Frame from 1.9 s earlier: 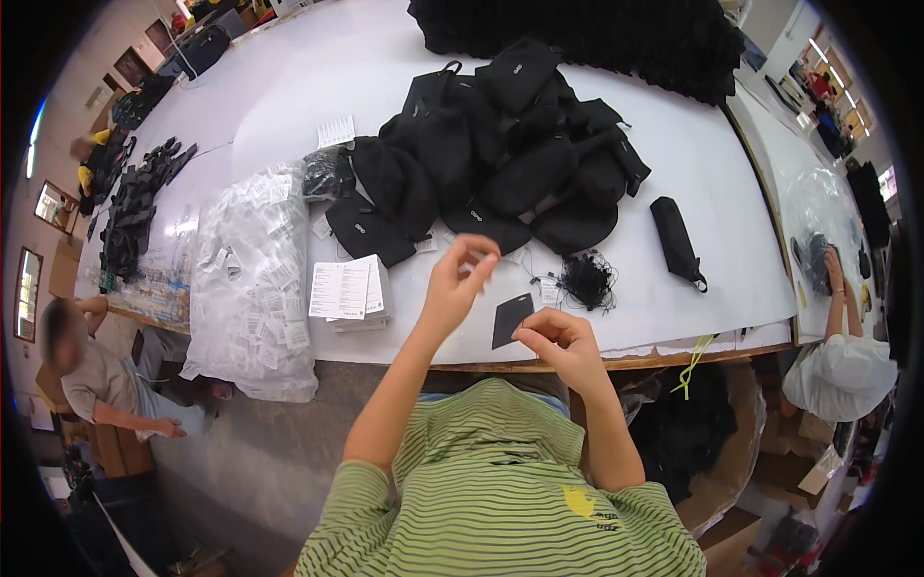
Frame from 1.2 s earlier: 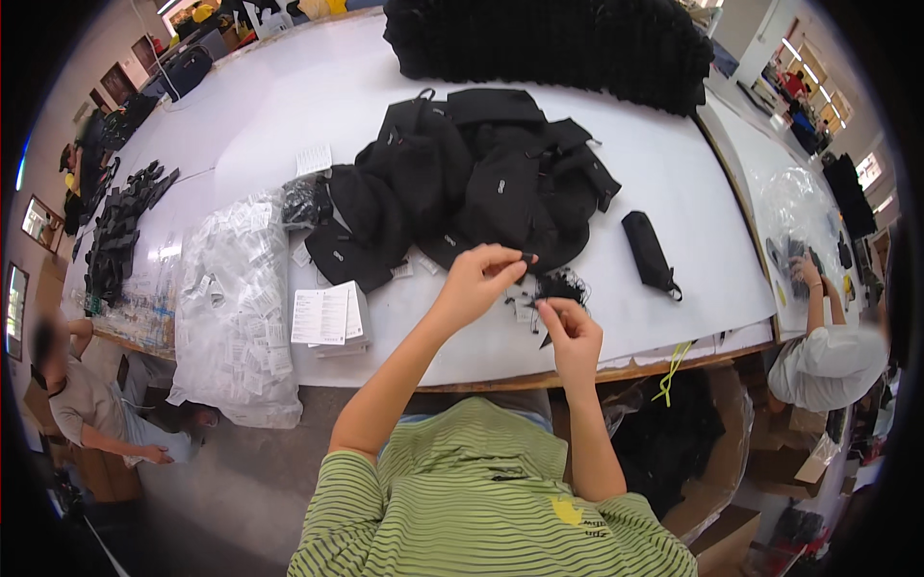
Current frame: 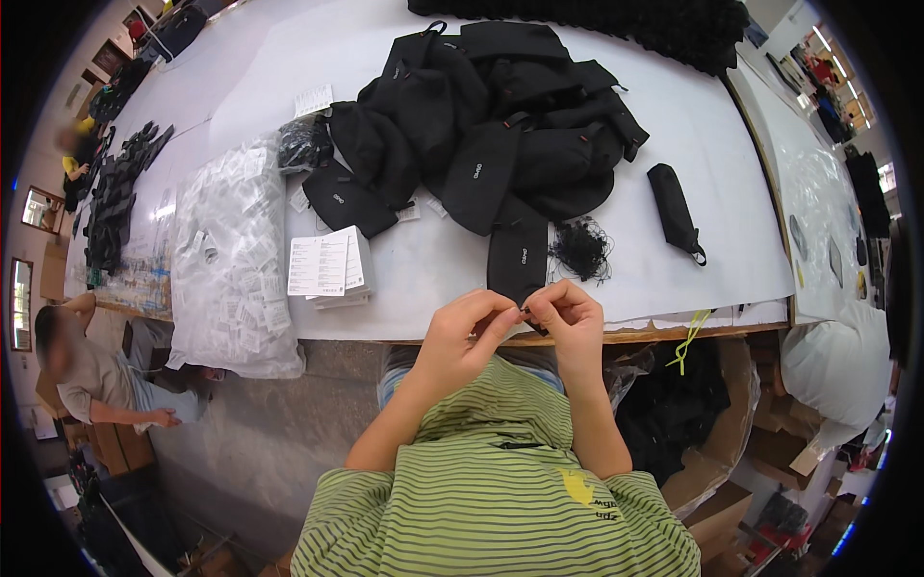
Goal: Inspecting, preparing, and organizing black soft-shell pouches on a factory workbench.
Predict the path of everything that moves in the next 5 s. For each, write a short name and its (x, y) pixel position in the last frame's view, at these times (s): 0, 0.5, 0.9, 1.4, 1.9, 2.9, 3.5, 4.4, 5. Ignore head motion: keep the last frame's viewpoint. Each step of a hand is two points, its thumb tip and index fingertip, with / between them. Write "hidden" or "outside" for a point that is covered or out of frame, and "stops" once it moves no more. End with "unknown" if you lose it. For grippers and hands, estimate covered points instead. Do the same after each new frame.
black zip pouch: (517, 257) (516, 260) (521, 257) (519, 260) (521, 275) (524, 313) (479, 265) (490, 395) (493, 399)
black and white hang tag: (498, 340) (499, 334) (505, 351) (525, 352) (536, 365) (558, 390) (549, 357) (559, 297) (546, 317)
black tag string: (524, 312) (513, 315) (517, 332) (522, 325) hidden hidden (550, 311) hidden hidden
left hand: (513, 315)/(512, 315) (514, 327)/(507, 320) (523, 343)/(510, 331) (519, 333)/(511, 322) (576, 424)/(565, 408) (507, 345)/(517, 324) (464, 290)/(457, 278) (480, 394)/(470, 376) (483, 405)/(473, 383)
right hand: (532, 301)/(535, 302) (520, 308)/(526, 313) (517, 330)/(524, 330) (530, 311)/(530, 323) (505, 318)/(540, 281) (562, 318)/(563, 310) (544, 355)/(544, 334) (577, 284)/(553, 303) (554, 307)/(539, 329)

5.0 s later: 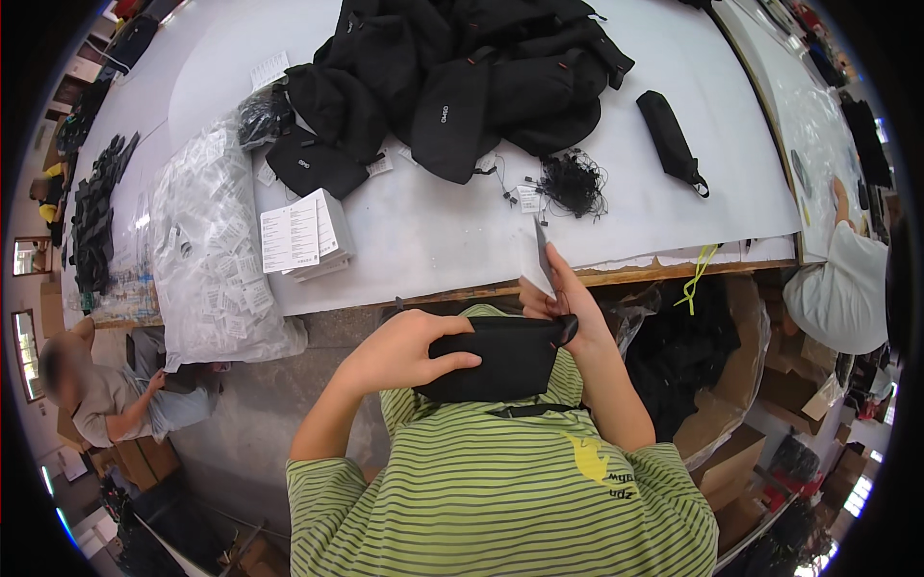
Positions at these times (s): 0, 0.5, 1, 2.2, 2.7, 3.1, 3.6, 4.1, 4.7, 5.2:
black zip pouch: (488, 358) (505, 352) (490, 331) (470, 227) (492, 252) (495, 258) (429, 236) (453, 234) (499, 274) (557, 260)
small white desiccant packet: (380, 166) (380, 166) (376, 141) hidden hidden hidden hidden hidden hidden hidden
left hand: (478, 365)/(466, 341) (504, 342)/(496, 322) (389, 165)/(386, 147) (456, 227)/(460, 204) (485, 235)/(487, 219) (486, 239)/(489, 224) (419, 216)/(434, 211) (439, 236)/(448, 214) (416, 263)/(421, 245) (449, 290)/(463, 266)
right hand: (547, 249)/(533, 274) (514, 333)/(535, 322) (534, 353)/(551, 331) (555, 220)/(521, 211) (549, 189)/(559, 185) (553, 188)/(556, 180) (496, 314)/(498, 302) (515, 288)/(468, 258) (562, 239)/(552, 226) (602, 227)/(594, 221)

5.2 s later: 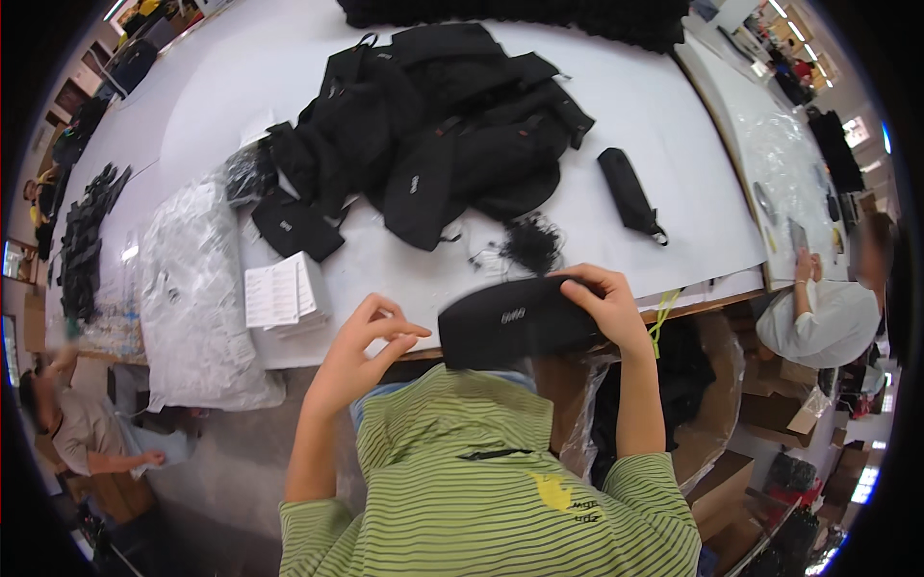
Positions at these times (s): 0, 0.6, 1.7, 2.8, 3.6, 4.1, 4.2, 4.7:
black zip pouch: (520, 320) (621, 186) stops
black and white hang tag: (264, 296) (264, 296) (261, 292) (330, 314) (449, 340) (449, 345) (448, 348) (461, 347)
black tag string: hidden hidden (616, 268) (655, 262) (492, 336) (484, 371) (484, 368) (484, 351)
left hand: (419, 349)/(432, 328) outside (262, 299)/(254, 302) (363, 327)/(312, 286) (467, 343)/(460, 328) (470, 344)/(463, 333) (469, 346)/(463, 332) (461, 352)/(469, 330)
right hand: (562, 287)/(556, 281) (626, 233)/(622, 209) (637, 283)/(641, 282) (680, 246)/(678, 248) (505, 331)/(516, 272) (492, 334)/(501, 275) (489, 338)/(497, 279) (487, 344)/(492, 280)

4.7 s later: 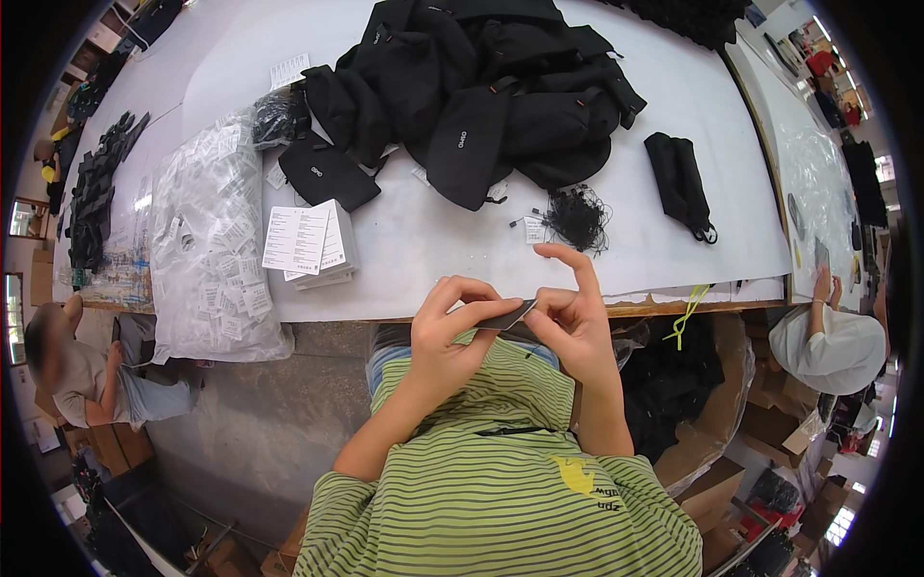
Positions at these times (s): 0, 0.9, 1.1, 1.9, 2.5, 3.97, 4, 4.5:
black zip pouch: (466, 146) (466, 146) (466, 146) (466, 146) (466, 146) (440, 256) (441, 257) (449, 257)
black and white hang tag: (504, 316) (494, 312) (493, 314) (506, 320) (500, 302) (469, 335) (472, 337) hidden
black tag string: (527, 323) (529, 290) (515, 285) (522, 306) (529, 282) (492, 315) (492, 315) (504, 324)
left hand: (499, 321)/(512, 299) (509, 313)/(501, 301) (506, 316)/(508, 293) (500, 330)/(514, 314) (522, 256)/(516, 254) (445, 316)/(444, 310) (452, 320)/(450, 312) (492, 330)/(488, 326)
right hand: (529, 316)/(541, 249) (525, 298)/(534, 274) (524, 298)/(533, 274) (527, 317)/(535, 306) (525, 307)/(521, 307) (521, 315)/(526, 300) (524, 315)/(530, 301) (512, 320)/(520, 302)

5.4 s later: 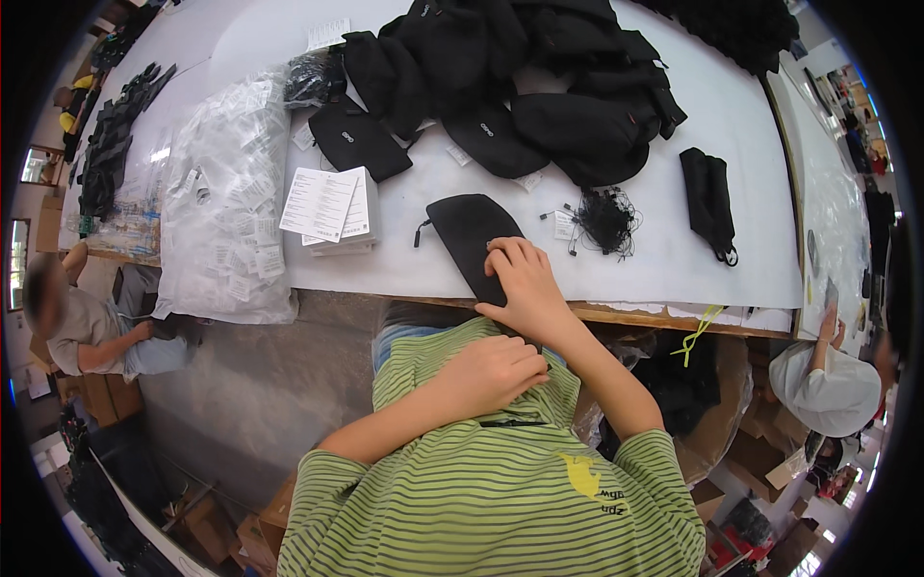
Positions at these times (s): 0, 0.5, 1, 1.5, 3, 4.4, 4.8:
black zip pouch: (474, 242) (500, 248) (493, 276) (495, 299) (431, 339) (481, 317) (509, 292)
black and white hang tag: hidden hidden (560, 352) (525, 349) (548, 273) hidden hidden
small white desiccant packet: (459, 156) (459, 156) (459, 156) (459, 156) (459, 156) (455, 156) (497, 187)
left hand: (543, 381)/(535, 372) (486, 289)/(495, 266) (473, 305)/(486, 291) (466, 313)/(476, 295) (424, 349)/(425, 343) (460, 155)/(449, 140) (481, 184)/(475, 180)
right hand: (485, 293)/(494, 272) (544, 287)/(543, 272) (555, 292)/(554, 278) (544, 299)/(539, 286) (556, 252)/(525, 252) (519, 339)/(532, 326) (546, 324)/(558, 311)

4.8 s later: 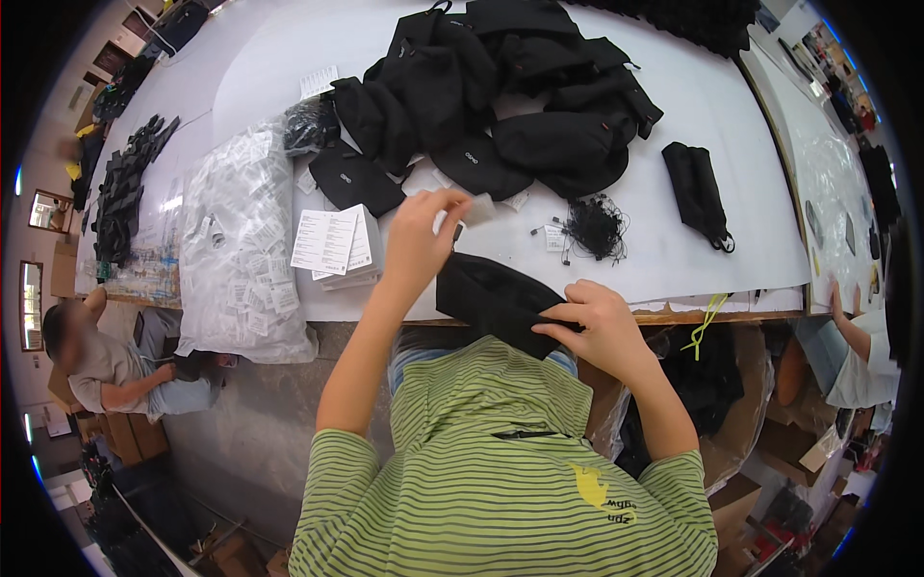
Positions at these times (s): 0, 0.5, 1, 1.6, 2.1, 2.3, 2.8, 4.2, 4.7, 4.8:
black zip pouch: (500, 304) (485, 263) (472, 254) (528, 314) (458, 263) (450, 262) (502, 276) (549, 254) (730, 155) (745, 174)
small white desiccant packet: (478, 209) (500, 268) hidden hidden hidden hidden hidden hidden hidden hidden
left hand: (467, 209)/(462, 206) (441, 274)/(449, 237) (472, 260)/(458, 233) (537, 309)/(535, 284) (447, 239)/(460, 230) (443, 241)/(452, 226) (470, 266)/(487, 253) (568, 341)/(588, 300) (494, 346)/(500, 317) (389, 257)/(383, 231)
right hand: (543, 332)/(554, 318) (532, 314)/(539, 293) (580, 296)/(583, 273) (582, 245)/(588, 233) (519, 348)/(523, 334) (515, 348)/(519, 333) (550, 322)/(512, 283) (613, 270)/(604, 247) (737, 202)/(750, 181) (748, 215)/(762, 195)

